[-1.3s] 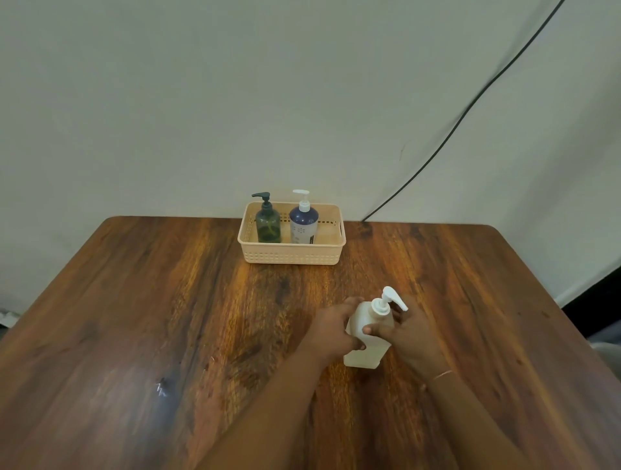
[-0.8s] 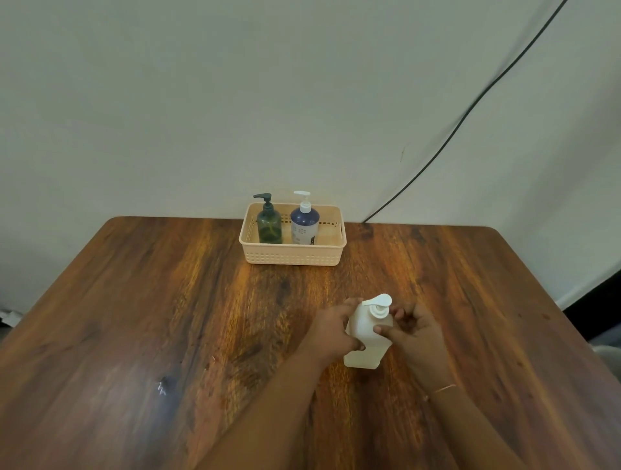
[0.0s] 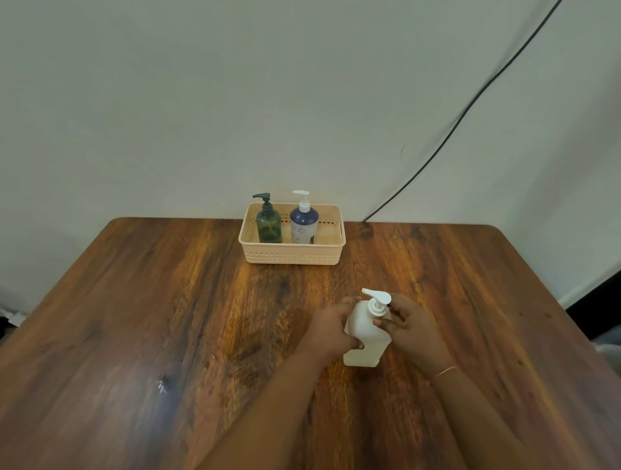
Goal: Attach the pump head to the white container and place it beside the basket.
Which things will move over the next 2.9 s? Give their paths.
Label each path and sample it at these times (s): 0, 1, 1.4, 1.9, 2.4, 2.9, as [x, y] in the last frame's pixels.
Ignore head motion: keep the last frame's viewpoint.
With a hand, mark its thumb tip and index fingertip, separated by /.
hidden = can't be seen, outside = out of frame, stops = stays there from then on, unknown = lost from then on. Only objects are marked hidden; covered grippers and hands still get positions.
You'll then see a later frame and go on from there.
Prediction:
white plastic container: [367, 336] [366, 337] [366, 336] [368, 333] [374, 272] [368, 234]
white pump head: [379, 300] [381, 305] [380, 299] [379, 299] [383, 242] [374, 206]
left hand: [364, 346]/[361, 295] [362, 345]/[357, 295] [362, 346]/[358, 294] [361, 344]/[345, 303] [375, 282]/[367, 262] [371, 243]/[364, 229]
right hand: [373, 321]/[372, 301] [368, 320]/[375, 307] [365, 319]/[380, 304] [368, 335]/[376, 318] [373, 270]/[380, 263] [367, 230]/[374, 230]

